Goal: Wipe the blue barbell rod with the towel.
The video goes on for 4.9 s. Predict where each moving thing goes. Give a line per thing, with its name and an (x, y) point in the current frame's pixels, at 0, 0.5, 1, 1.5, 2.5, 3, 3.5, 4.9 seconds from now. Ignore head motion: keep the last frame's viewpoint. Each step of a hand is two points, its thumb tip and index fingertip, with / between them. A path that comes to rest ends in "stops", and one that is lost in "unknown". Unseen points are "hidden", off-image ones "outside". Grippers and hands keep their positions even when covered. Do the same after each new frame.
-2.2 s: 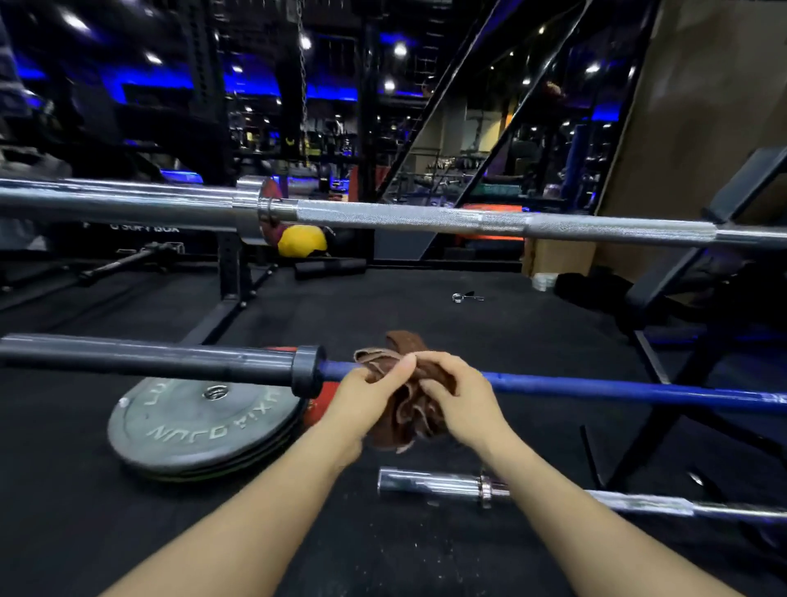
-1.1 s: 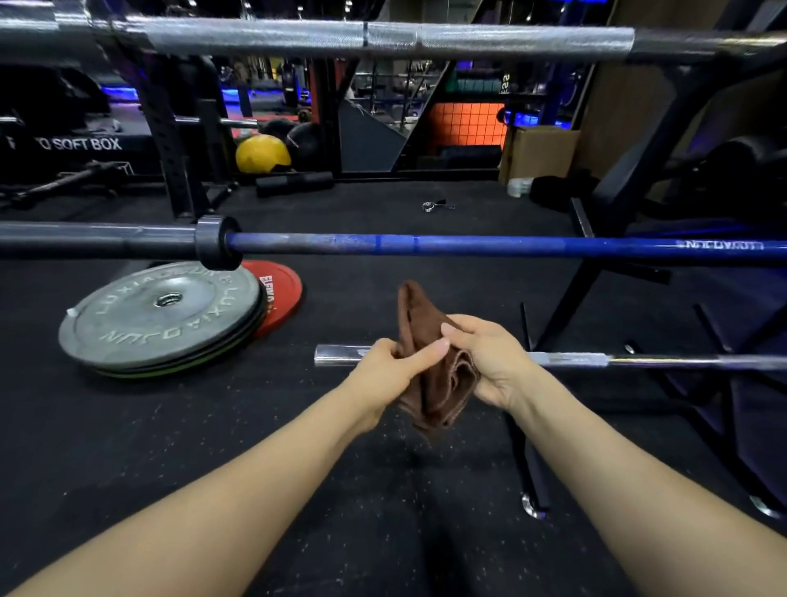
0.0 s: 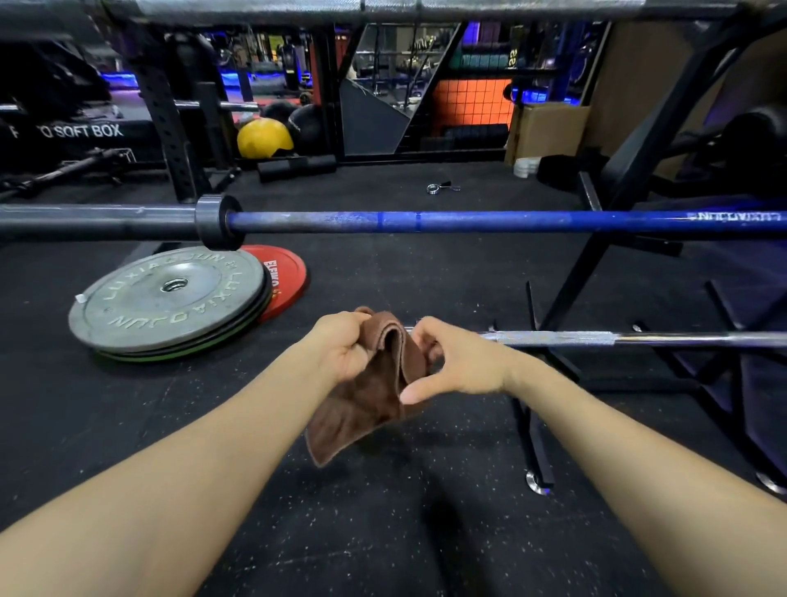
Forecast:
brown towel: (373, 384) (404, 358) (389, 358) (396, 380) (396, 390) (407, 370) (407, 380) (397, 353)
left hand: (364, 325)/(374, 321) (364, 304)/(376, 308) (381, 308)/(398, 297) (377, 308)/(384, 317) (378, 278)/(409, 323) (356, 350)/(361, 345) (340, 371)/(345, 345) (364, 327)/(356, 314)
right hand: (397, 400)/(412, 359) (433, 303)/(427, 311) (384, 335)/(402, 336) (440, 313)/(415, 323) (444, 360)/(470, 405) (469, 334)/(465, 329) (478, 376)/(468, 346) (441, 311)/(434, 316)

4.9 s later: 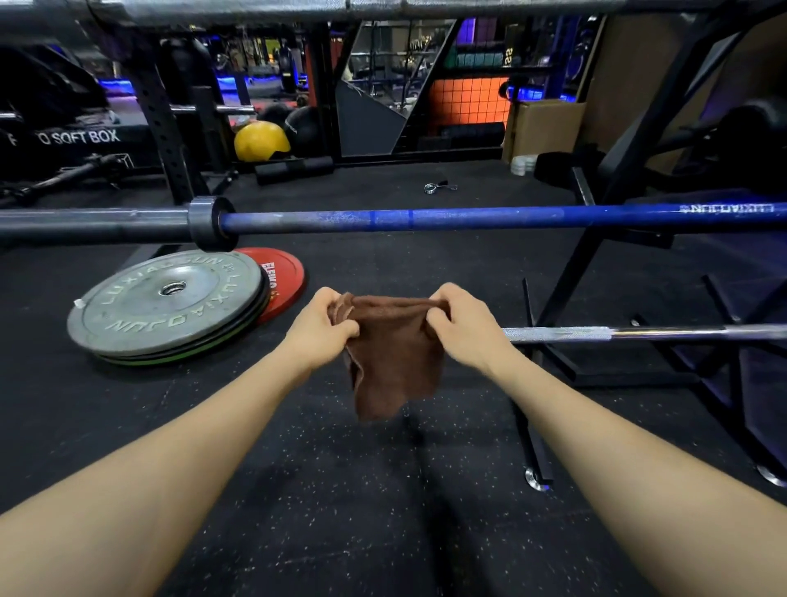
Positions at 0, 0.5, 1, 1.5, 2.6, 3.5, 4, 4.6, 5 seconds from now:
brown towel: (391, 351) (425, 339) (432, 299) (482, 198) (528, 209) (549, 208) (527, 213) (438, 215) (356, 221)
left hand: (357, 325)/(349, 312) (403, 321)/(388, 299) (423, 316)/(409, 249) (468, 183)/(461, 196) (445, 222)/(434, 207) (447, 224)/(435, 209) (397, 221)/(391, 203) (314, 234)/(316, 210) (302, 225)/(304, 212)
right hand: (433, 307)/(427, 313) (458, 271)/(442, 298) (448, 288)/(461, 261) (499, 143)/(513, 113) (538, 220)/(536, 194) (553, 213)/(556, 190) (523, 207)/(542, 184) (435, 208)/(450, 195) (353, 225)/(363, 197)

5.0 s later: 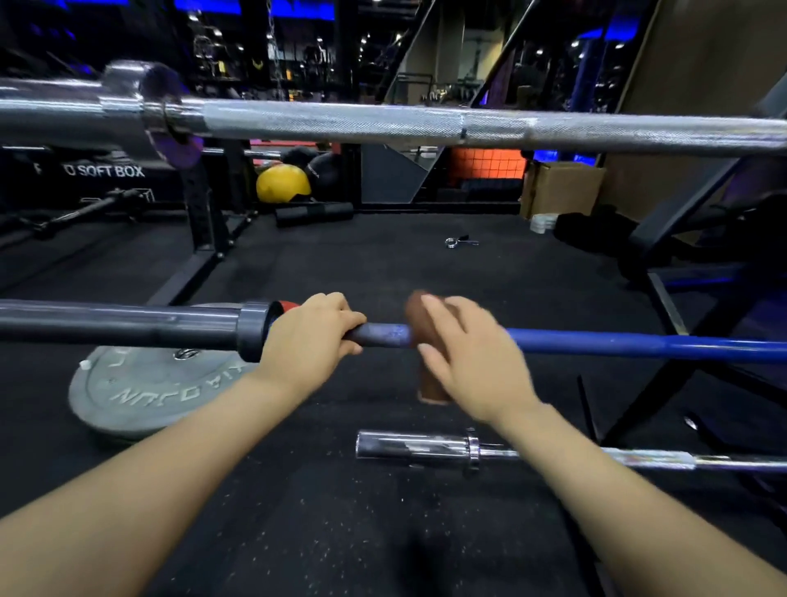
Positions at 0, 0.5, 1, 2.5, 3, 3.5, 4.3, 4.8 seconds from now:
brown towel: (425, 338) (394, 334) (431, 340) (290, 324) (292, 336) (301, 329) (320, 335) (326, 362)
left hand: (363, 340)/(364, 321) (351, 339)/(344, 328) (352, 338)/(348, 326) (241, 343)/(246, 305) (239, 341)/(244, 304) (238, 344)/(244, 306) (232, 341)/(238, 314) (227, 334)/(237, 316)
right hand: (426, 348)/(432, 308) (390, 351)/(392, 287) (441, 403)/(447, 313) (277, 318)/(302, 315) (289, 312)/(307, 306) (307, 355)/(301, 305) (326, 350)/(322, 301) (333, 338)/(348, 303)

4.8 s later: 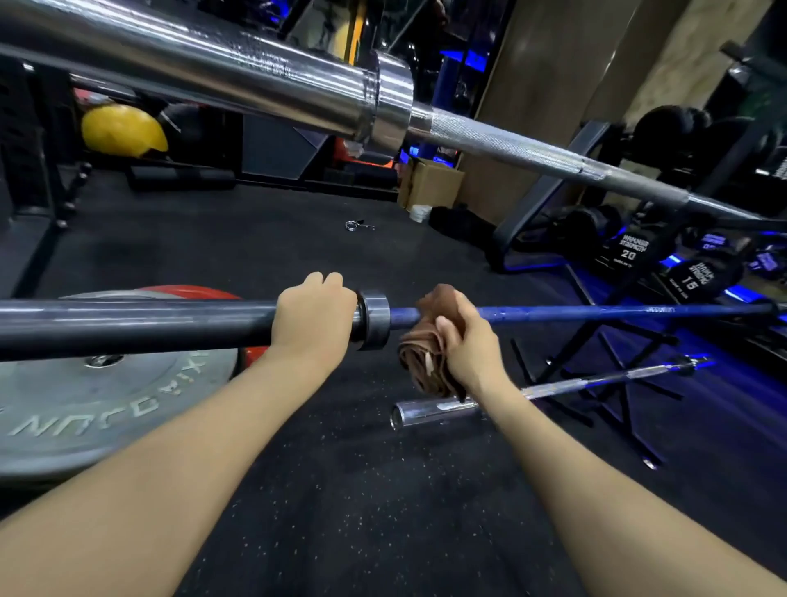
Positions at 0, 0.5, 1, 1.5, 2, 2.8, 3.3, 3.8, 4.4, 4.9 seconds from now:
brown towel: (429, 342) (427, 348) (395, 344) (399, 344) (382, 324) (379, 335) (386, 333) (329, 307) (314, 316) (282, 293)
left hand: (329, 324)/(336, 306) (340, 335)/(338, 302) (351, 337)/(344, 294) (347, 338)/(339, 292) (293, 337)/(308, 285) (301, 335)/(308, 281) (323, 331)/(321, 285) (242, 344)/(232, 277) (214, 334)/(217, 280) (285, 306)/(276, 265)
right hand: (442, 321)/(442, 290) (435, 332)/(445, 296) (404, 325)/(412, 289) (406, 324)/(406, 287) (370, 337)/(388, 273) (368, 353)/(380, 284) (374, 348)/(397, 283) (326, 306)/(340, 253) (323, 339)/(341, 294) (271, 315)/(295, 246)

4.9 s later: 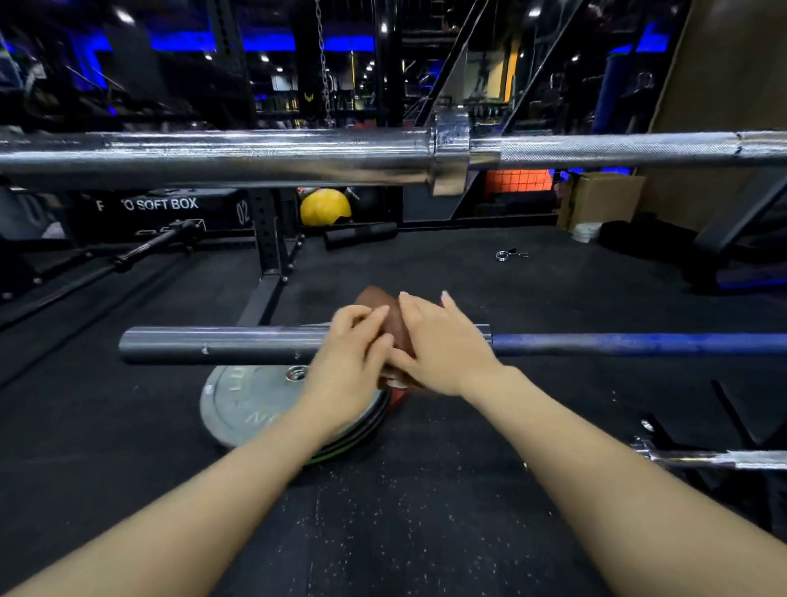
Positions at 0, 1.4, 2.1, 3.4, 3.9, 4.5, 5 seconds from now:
brown towel: (387, 322) (436, 340) (376, 338) (141, 341) (187, 339) (392, 321) (423, 309)
left hand: (386, 333)/(382, 299) (445, 326)/(442, 313) (377, 323)/(370, 331) (121, 331)/(113, 326) (178, 350)/(170, 328) (408, 363)/(408, 326) (444, 344)/(445, 325)
right hand: (377, 341)/(402, 282) (474, 371)/(465, 312) (450, 350)/(439, 306) (320, 352)/(310, 331) (359, 343)/(345, 315) (473, 364)/(475, 310) (478, 343)/(472, 320)

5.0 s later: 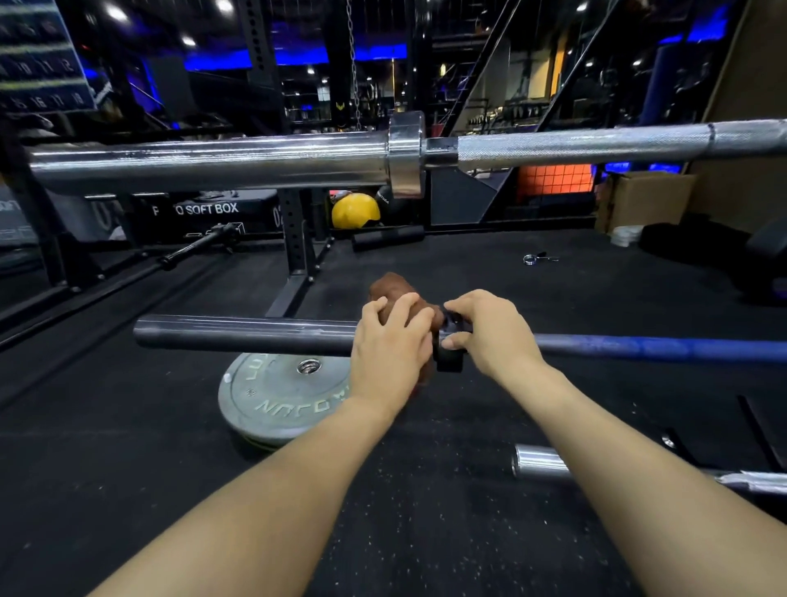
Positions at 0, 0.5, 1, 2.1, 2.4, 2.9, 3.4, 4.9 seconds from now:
brown towel: (400, 304) (344, 308) (258, 311) (140, 328) (161, 392) (305, 327) (406, 315) (168, 319)
left hand: (419, 339)/(420, 320) (354, 329)/(353, 321) (267, 332)/(269, 320) (136, 348)/(132, 333) (143, 401)/(149, 379) (291, 344)/(300, 318) (419, 374)/(420, 330) (177, 326)/(184, 313)
right hand: (449, 338)/(447, 316) (428, 347)/(424, 315) (315, 349)/(306, 311) (318, 349)/(308, 329) (305, 338)/(299, 318) (438, 386)/(444, 324) (447, 355)/(452, 308) (285, 340)/(266, 304)

